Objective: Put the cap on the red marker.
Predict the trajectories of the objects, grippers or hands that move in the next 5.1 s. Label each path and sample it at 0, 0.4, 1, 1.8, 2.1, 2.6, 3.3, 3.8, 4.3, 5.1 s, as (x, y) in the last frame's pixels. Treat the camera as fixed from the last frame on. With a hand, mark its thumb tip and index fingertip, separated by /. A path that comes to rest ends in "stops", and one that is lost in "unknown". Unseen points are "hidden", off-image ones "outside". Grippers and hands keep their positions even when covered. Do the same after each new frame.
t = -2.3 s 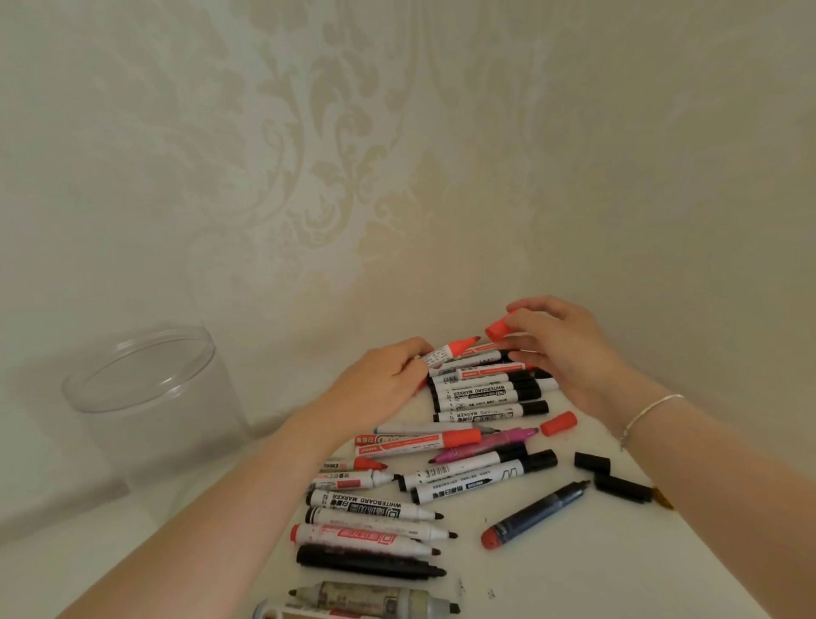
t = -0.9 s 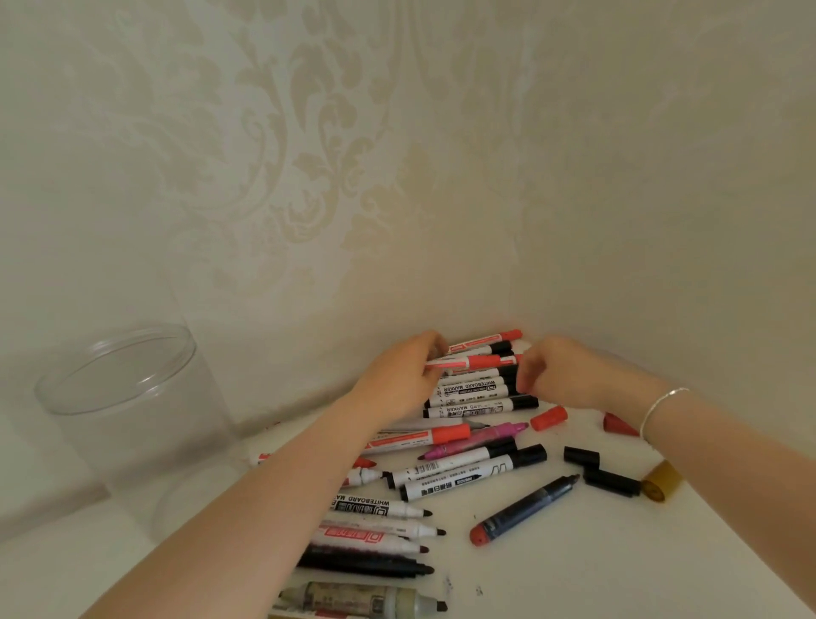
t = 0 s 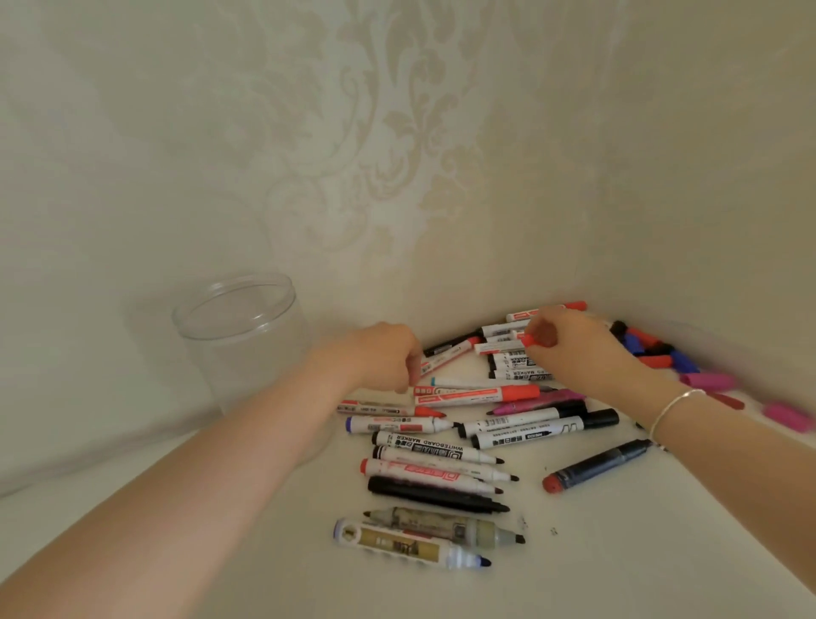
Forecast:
white marker with red tip: (389, 411) (401, 402) (443, 338) (464, 328) (480, 330) (518, 326) (549, 326) (541, 328) stops
red marker cap: (541, 336) (502, 331) (501, 297) (492, 304) (506, 318) (560, 317) (571, 329) stops
white marker with blue end: (472, 382) (472, 382) (472, 382) (472, 382) (472, 382) (472, 382) (472, 382) (472, 382) (514, 387) (501, 388)
left hand: (402, 379)/(417, 381) (386, 394)/(398, 389) (438, 345)/(454, 355) (480, 315)/(492, 337) (499, 326)/(495, 346) (475, 405)/(478, 383) (528, 353)/(524, 336) (521, 388)/(500, 378) (497, 398)/(496, 386) (484, 386)/(484, 385)
right hand: (529, 341)/(524, 338) (499, 319)/(493, 306) (511, 289)/(511, 278) (492, 297)/(496, 291) (512, 314)/(507, 304) (568, 328)/(559, 315) (609, 317)/(579, 311) (658, 340)/(651, 337) (656, 349)/(629, 331) (605, 343)/(598, 336)

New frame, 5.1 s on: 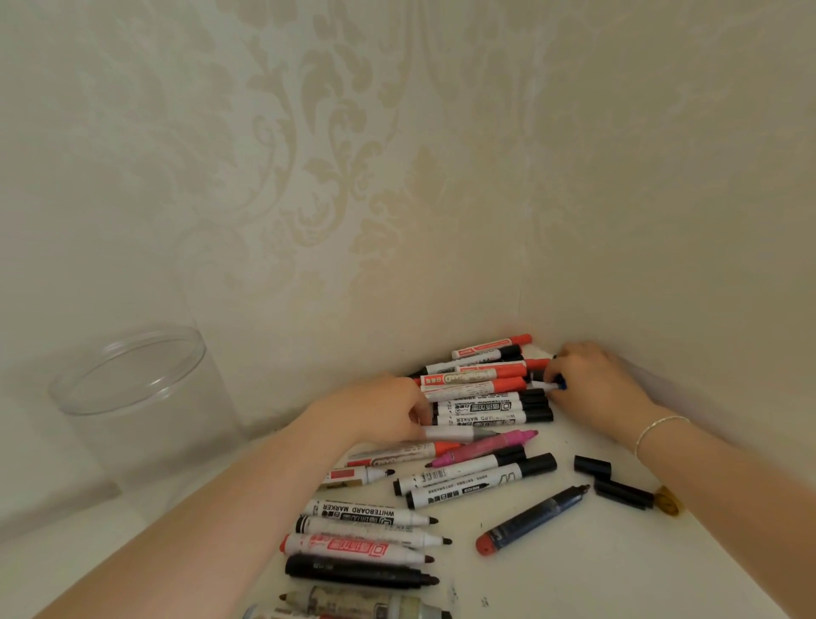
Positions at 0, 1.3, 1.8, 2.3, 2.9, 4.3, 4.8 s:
white marker with blue end: (444, 433) (435, 383) (463, 341) (456, 347) (475, 362) (448, 380) (448, 380)
white marker cap: (544, 384) (484, 338) (493, 308) (491, 324) (513, 362) hidden hidden
white marker with red tip: hidden hidden hidden hidden hidden (388, 366) (494, 348)
left hand: (425, 432)/(428, 430) (432, 376)/(449, 378) (461, 341)/(478, 364) (466, 343)/(467, 363) (442, 361)/(459, 346) (359, 391)/(367, 389) (438, 376)/(445, 366)
right hand: (547, 380)/(541, 372) (480, 328)/(473, 332) (488, 296)/(484, 311) (487, 316)/(479, 323) (537, 357)/(515, 345) (462, 370)/(447, 362) (486, 326)/(476, 341)

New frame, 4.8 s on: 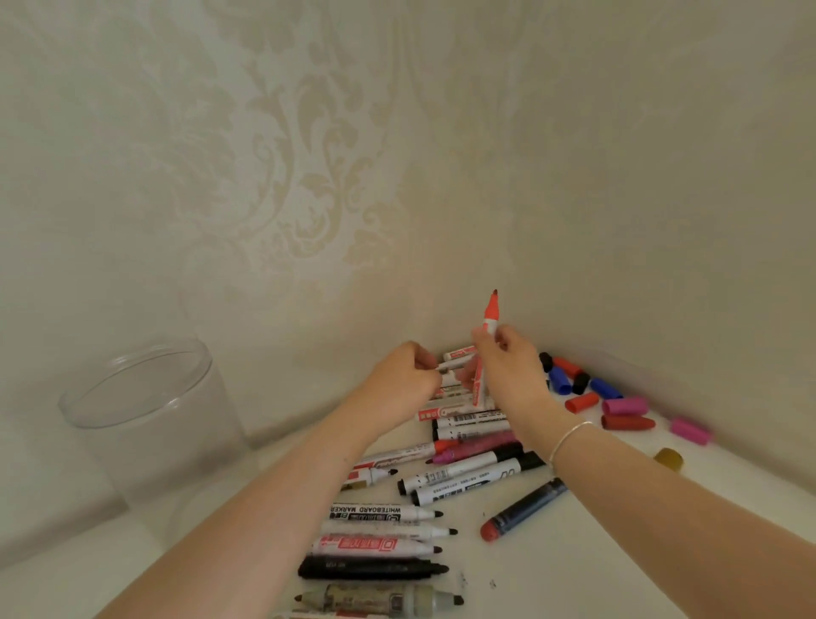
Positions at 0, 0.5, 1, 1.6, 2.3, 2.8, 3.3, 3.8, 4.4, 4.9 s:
white marker with red tip: (486, 347) (638, 315) (645, 321) (612, 345) (607, 331) (547, 295) (494, 375) (474, 399) stops
red marker cap: (581, 402) (594, 401) (566, 342) (549, 325) (507, 289) (477, 263) (514, 380) (507, 381) hidden hidden
red marker cap: (566, 366) (566, 366) (566, 366) (566, 366) (566, 366) (566, 366) (566, 366) (520, 366) (464, 366) (482, 366)
left hand: (435, 376)/(440, 366) (587, 390)/(586, 382) (564, 331)/(565, 319) (553, 326)/(559, 317) (551, 321)/(551, 344) (520, 291)/(521, 291) (470, 375)/(485, 361) (427, 375)/(440, 358) (416, 382)/(441, 370) (405, 376)/(408, 370)
right hand: (478, 326)/(469, 341) (621, 326)/(597, 327) (615, 331)/(596, 323) (581, 348)/(563, 338) (548, 335)/(558, 339) (555, 344)/(549, 302) (584, 362)/(564, 344) (565, 367)/(560, 362) (486, 367)/(473, 363) (486, 364)/(481, 368)

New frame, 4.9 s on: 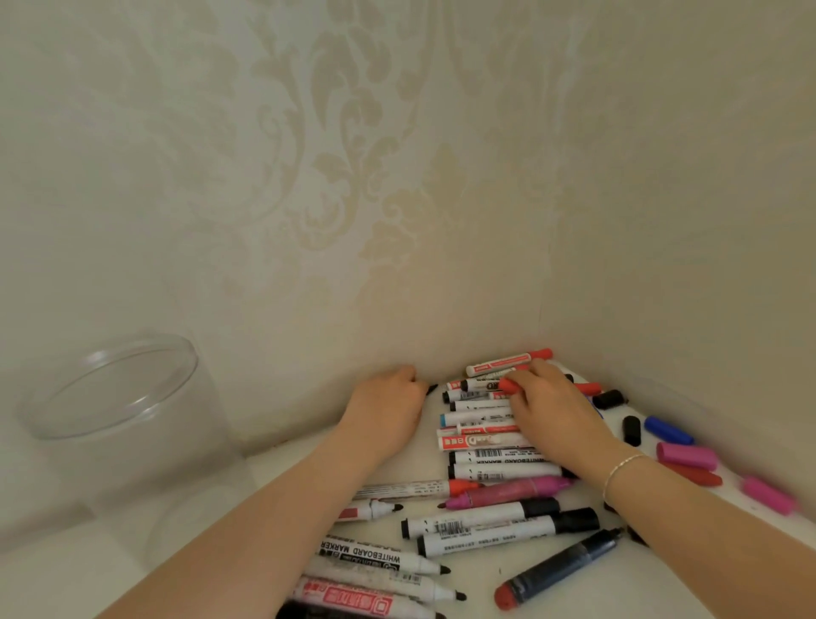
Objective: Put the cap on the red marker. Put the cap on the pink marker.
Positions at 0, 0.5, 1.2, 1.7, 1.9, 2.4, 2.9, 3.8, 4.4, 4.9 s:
white marker with red tip: (414, 489) (414, 489) (414, 489) (414, 489) (414, 489) (416, 407) (418, 405) (436, 385) (515, 372) (543, 400)
red marker cap: (509, 384) (518, 397) (552, 376) (539, 377) (496, 391) (500, 372) (498, 366) (474, 371) (541, 365) (568, 378)
left hand: (420, 389)/(425, 380) (446, 385)/(452, 379) (420, 392)/(422, 383) (391, 417)/(388, 414) (406, 456)/(412, 455) (406, 425)/(404, 427) (427, 400)/(440, 409) (474, 378)/(481, 366) (503, 373)/(517, 361) (533, 405)/(545, 410)
right hand: (513, 383)/(507, 386) (516, 386)/(514, 394) (556, 374)/(545, 371) (540, 373)/(528, 362) (493, 388)/(486, 378) (493, 374)/(490, 353) (499, 362)/(509, 346) (481, 333)/(485, 373) (559, 349)/(562, 355) (577, 403)/(563, 405)

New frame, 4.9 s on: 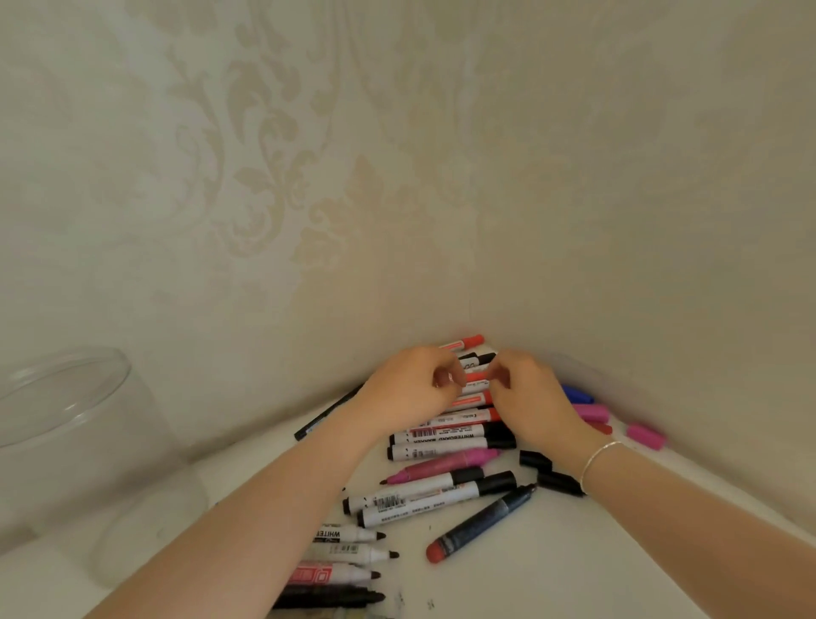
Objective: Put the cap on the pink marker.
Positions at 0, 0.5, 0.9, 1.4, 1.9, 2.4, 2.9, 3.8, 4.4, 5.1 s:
white marker with red tip: (465, 378) (456, 398) stops
red marker cap: (478, 367) (523, 382) stops
pink double-ended marker: (442, 466) (453, 466) (464, 459) (473, 383) (466, 375) (435, 367) (449, 366) (447, 340) (439, 370) (419, 362)
pink marker cap: (590, 412) (583, 393) (577, 376) (569, 355) (538, 359) (486, 327) (470, 334) (446, 317) (452, 368) (427, 311)
pink marker cap: (645, 435) (645, 435) (645, 435) (645, 435) (645, 435) (645, 435) (645, 435) (645, 435) (645, 435) (575, 389)
left hand: (458, 383)/(467, 386) (487, 452)/(450, 446) (480, 453)/(472, 444) (478, 360)/(475, 353) (459, 358)/(460, 353) (452, 341)/(458, 349) (459, 360)/(467, 357) (460, 339)/(471, 347) (438, 365)/(441, 356) (432, 327)/(444, 342)
right hand: (497, 378)/(486, 381) (568, 403)/(557, 389) (567, 395)/(560, 394) (558, 351)/(550, 329) (522, 348)/(533, 333) (478, 311)/(477, 313) (458, 305)/(456, 329) (441, 289)/(427, 310) (455, 328)/(457, 361) (597, 400)/(596, 398)

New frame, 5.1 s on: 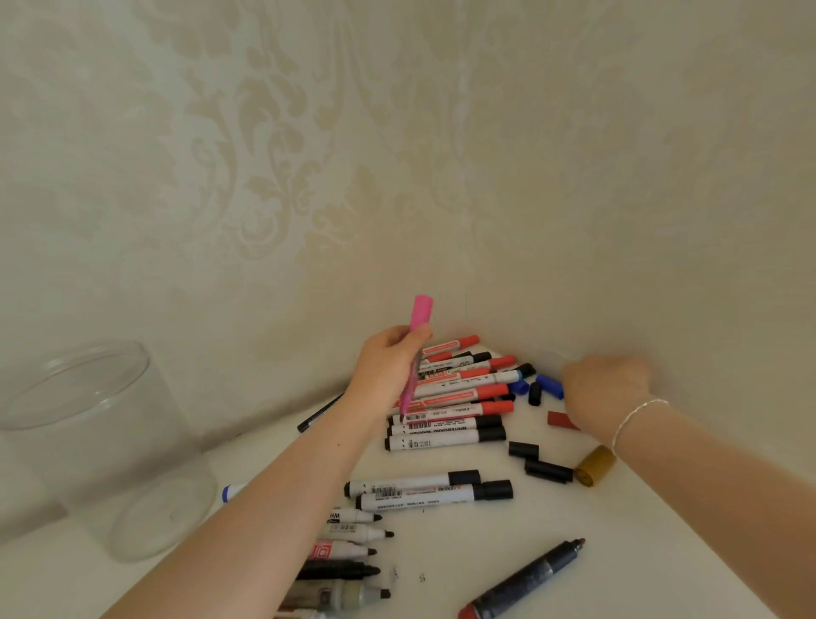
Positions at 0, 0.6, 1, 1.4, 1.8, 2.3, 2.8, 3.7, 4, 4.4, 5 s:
pink double-ended marker: (414, 357) (389, 338) (384, 336) (386, 337) (410, 336) (433, 330) (437, 326) (389, 389) (392, 389) (392, 391) (389, 406)
pink marker cap: (422, 310) (343, 331) (337, 329) (337, 329) (370, 361) hidden hidden (345, 404) (343, 403) (346, 409) (351, 419)
pink marker cap: (560, 383) (502, 345) (447, 343) (444, 340) (460, 311) (465, 311) (450, 338) (429, 376) (429, 378) (427, 382) (428, 390)
long dark red cap: (561, 420) (561, 420) (561, 420) (561, 420) (561, 420) (561, 420) (561, 420) (561, 420) (561, 420) (561, 420) (528, 415)
left hand: (426, 325)/(438, 339) (372, 326)/(383, 332) (366, 323)/(379, 330) (368, 324)/(380, 331) (404, 335)/(409, 336) (436, 327)/(443, 342) (443, 325)/(453, 332) (437, 385)/(444, 375) (425, 380)/(440, 365) (405, 399)/(420, 394) (473, 499)/(466, 495)
right hand: (582, 395)/(582, 393) (496, 351)/(489, 337) (447, 347)/(450, 333) (439, 341)/(439, 329) (456, 311)/(452, 303) (475, 274)/(471, 319) (460, 284)/(467, 308) (529, 363)/(514, 371) (535, 384)/(518, 382) (560, 393)/(546, 397) (511, 394)/(497, 389)

